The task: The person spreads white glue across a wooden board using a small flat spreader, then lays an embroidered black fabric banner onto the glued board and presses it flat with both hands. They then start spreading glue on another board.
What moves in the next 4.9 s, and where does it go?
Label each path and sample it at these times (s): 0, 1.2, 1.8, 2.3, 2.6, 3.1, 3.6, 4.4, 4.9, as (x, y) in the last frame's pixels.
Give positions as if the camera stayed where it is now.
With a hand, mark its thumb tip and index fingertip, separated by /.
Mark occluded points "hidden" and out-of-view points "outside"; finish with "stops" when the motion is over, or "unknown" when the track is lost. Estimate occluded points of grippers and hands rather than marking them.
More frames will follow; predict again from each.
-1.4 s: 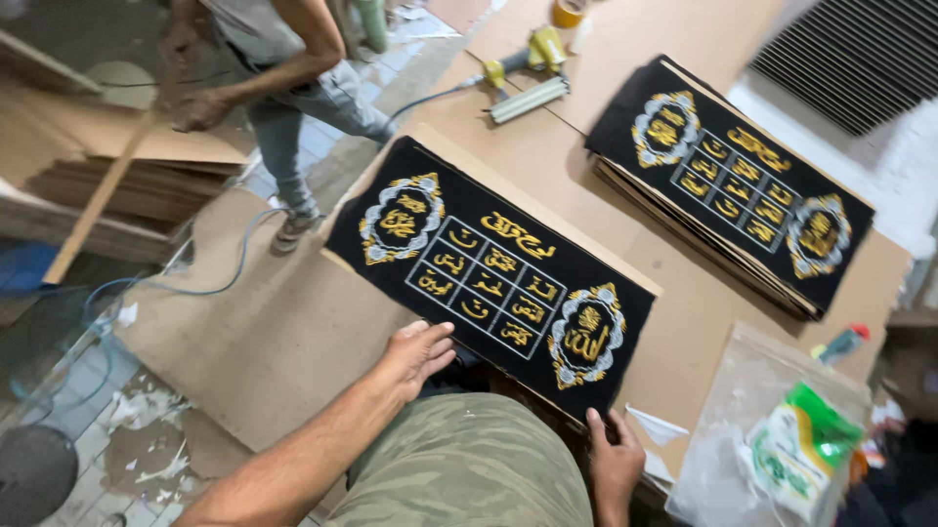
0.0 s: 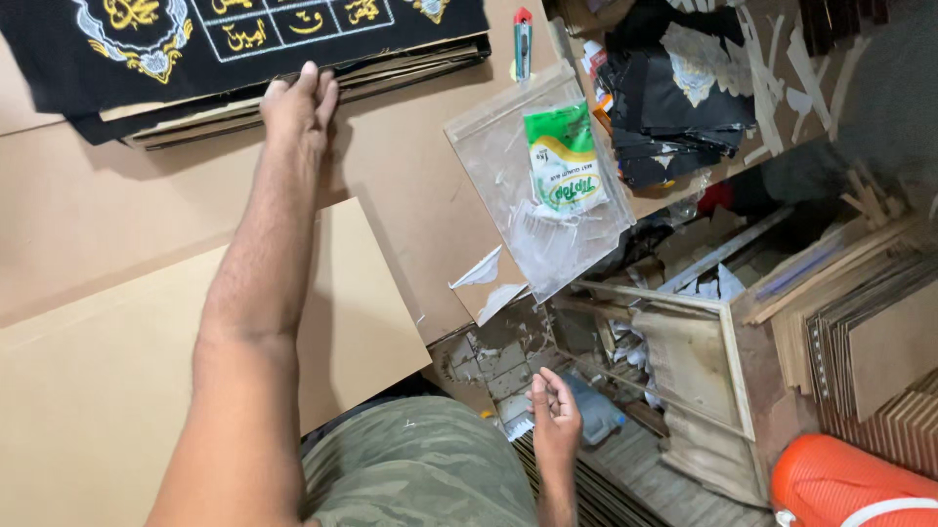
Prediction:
board covered with black calligraphy-grid fabric: (256, 32) (276, 114) (276, 114) (276, 114) (276, 114) (276, 114) hidden hidden hidden
small flat glue spreader: (490, 285) (494, 283) (548, 287) (574, 212) (548, 221) (533, 307) (292, 456) outside outside
rectangular tan wooden board: (169, 381) (169, 381) (169, 381) (169, 381) (169, 381) (169, 381) (229, 339) (74, 495) (74, 495)
left hand: (306, 45)/(308, 55) (293, 303)/(289, 296) (338, 336)/(328, 330) (339, 338)/(326, 336) (342, 337)/(327, 335) (318, 352)/(302, 337) (20, 400)/outside outside outside
right hand: (537, 385)/(541, 373) (486, 295)/(487, 307) (548, 296)/(541, 285) (574, 234)/(578, 220) (544, 242)/(545, 224) (542, 305)/(531, 291) (335, 442)/(339, 426) outside outside

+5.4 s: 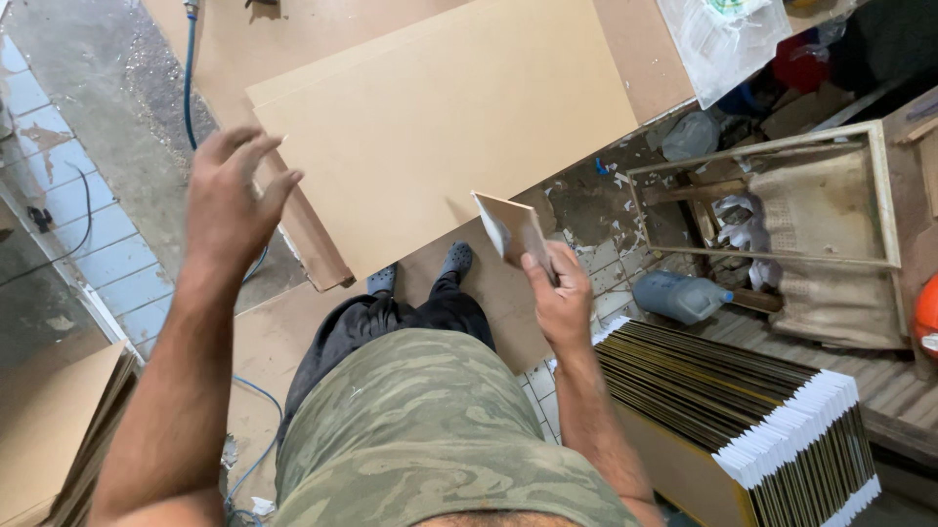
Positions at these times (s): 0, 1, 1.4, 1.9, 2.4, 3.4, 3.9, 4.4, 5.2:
small flat glue spreader: (511, 234) (367, 260) (397, 253) (512, 238) (565, 269) (554, 257) (457, 231) (579, 303) (648, 153)
rectangular tan wooden board: (444, 124) (445, 115) (442, 117) (457, 118) (492, 121) (504, 134) (490, 124) (528, 140) (481, 127)
left hand: (295, 180)/(274, 145) (332, 156)/(309, 75) (333, 153)/(310, 75) (378, 231)/(363, 172) (438, 292)/(444, 242) (414, 198)/(424, 103) (413, 199)/(422, 104) (457, 266)/(468, 201) (390, 262)/(342, 201)
right hand: (526, 258)/(525, 245) (391, 278)/(385, 264) (417, 276)/(411, 268) (527, 255)/(522, 237) (573, 289)/(572, 276) (548, 287)/(546, 284) (468, 258)/(470, 245) (585, 328)/(583, 315) (664, 166)/(656, 154)

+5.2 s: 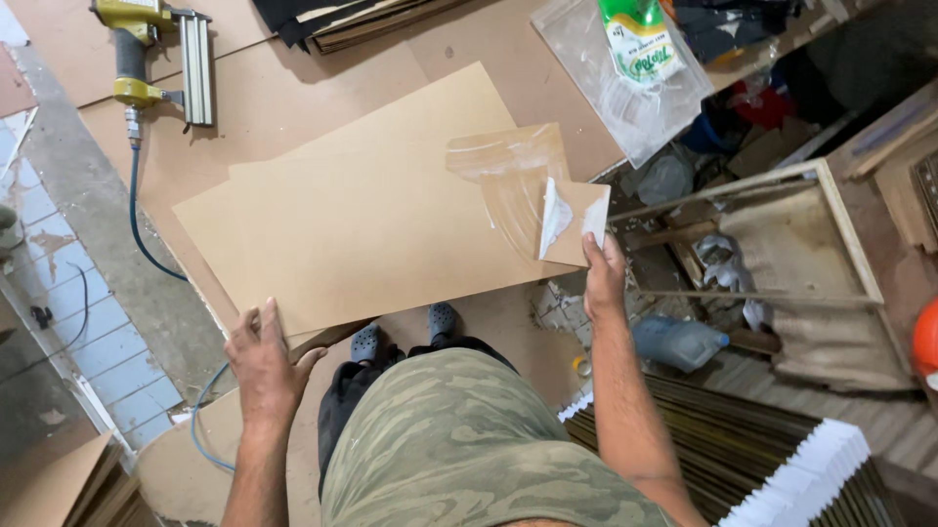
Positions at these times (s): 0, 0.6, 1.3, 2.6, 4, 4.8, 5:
small flat glue spreader: (575, 222) (512, 169) (506, 194) (432, 173) (447, 150) (476, 207) (337, 337)
rectangular tan wooden board: (381, 227) (356, 210) (356, 210) (351, 216) (343, 217) (355, 210) (363, 206)
left hand: (323, 353)/(268, 301) (301, 351)/(233, 329) (298, 357)/(224, 328) (230, 286)/(227, 289) (227, 285)/(222, 288) stops
right hand: (590, 234)/(584, 222) (534, 168)/(524, 168) (535, 221)/(526, 206) (434, 186)/(443, 181) (452, 161)/(456, 163) (487, 214)/(484, 222) (371, 346)/(355, 343)

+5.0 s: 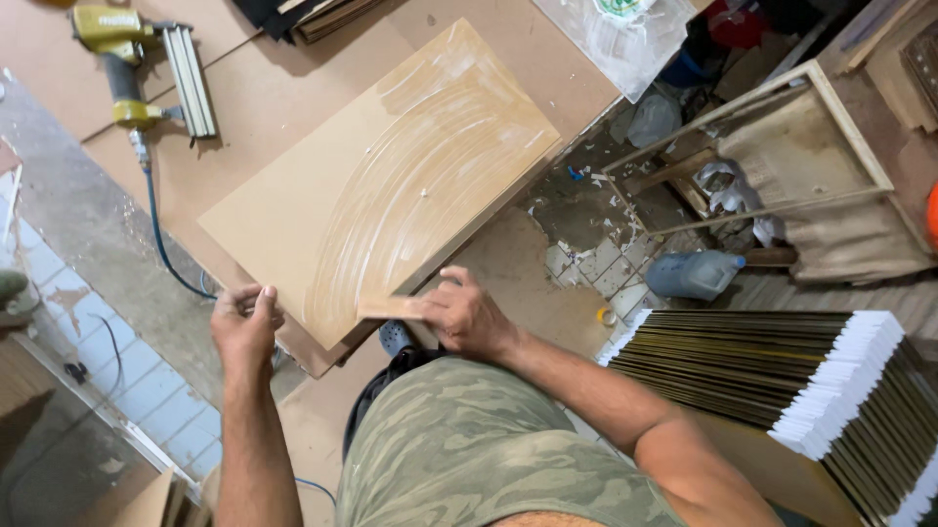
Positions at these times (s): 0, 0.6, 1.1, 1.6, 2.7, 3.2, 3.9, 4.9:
small flat glue spreader: (393, 307) (625, 137) outside (623, 50) (503, 236) (454, 237) (540, 203) (530, 102)
rectangular tan wooden board: (384, 183) (373, 177) (348, 76) (356, 113) (380, 112) (381, 113) (396, 115) (377, 195)
left hand: (271, 283)/(262, 284) (253, 227)/(246, 216) (436, 224)/(432, 221) (468, 227)/(478, 237) (402, 216)/(356, 181) (402, 204)/(358, 173) (412, 213)/(395, 182) (358, 332)/(284, 327)
right hand: (426, 310)/(410, 310) (635, 151)/(625, 150) (677, 9)/outside (644, 58)/(636, 45) (532, 236)/(511, 227) (495, 245)/(485, 239) (563, 212)/(551, 203) (551, 102)/(537, 98)

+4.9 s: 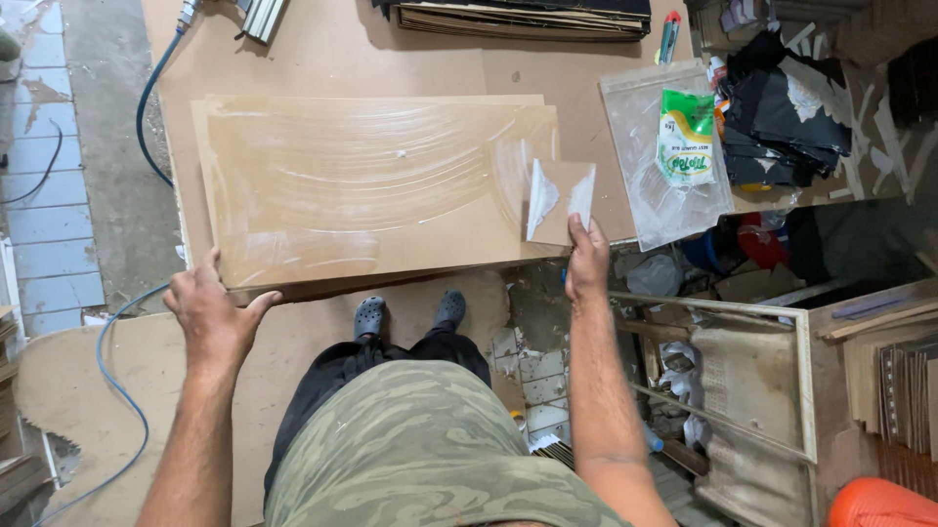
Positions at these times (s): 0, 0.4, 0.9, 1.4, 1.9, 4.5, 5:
small flat glue spreader: (560, 202) (543, 198) (473, 280) (439, 251) (350, 273) (606, 222) (606, 222)
rectangular tan wooden board: (381, 193) (373, 189) (368, 188) (371, 190) (387, 183) (424, 180) (424, 180)
left hand: (280, 301)/(213, 253) (261, 297)/(212, 259) stops
right hand: (576, 214)/(567, 203) (559, 211)/(552, 203) (489, 306)/(477, 286) (455, 287)/(451, 273) (379, 293)/(373, 285) (671, 212)/(686, 196) (760, 163)/(781, 152)

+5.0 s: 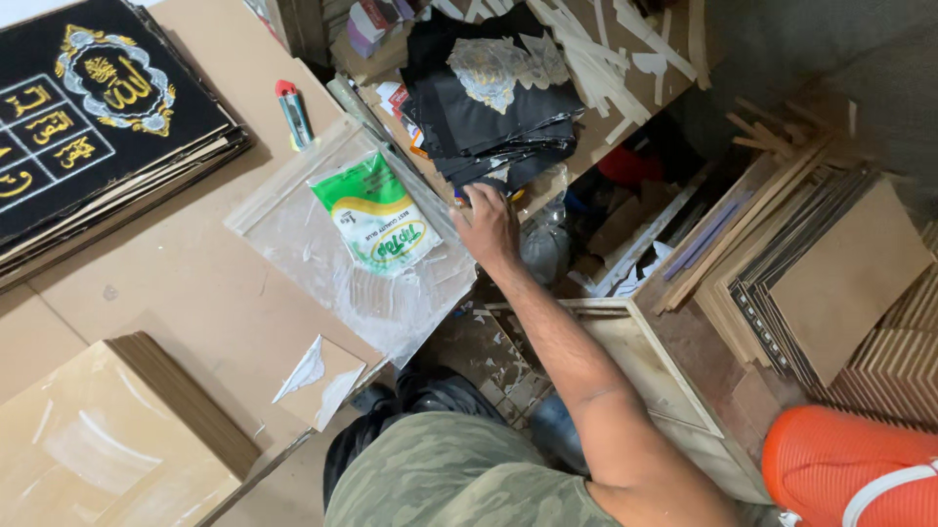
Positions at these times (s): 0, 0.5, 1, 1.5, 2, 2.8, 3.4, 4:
black embroidered fabric banner: (498, 73) (498, 73) (494, 71) (493, 70) (491, 70) (492, 71) (531, 51) (520, 68)
right hand: (453, 209)/(468, 185) (448, 141)/(471, 110) (469, 121)/(472, 120) (469, 117)/(469, 120) (447, 137)/(468, 118) (463, 112)/(467, 114) outside (485, 124)/(483, 116)

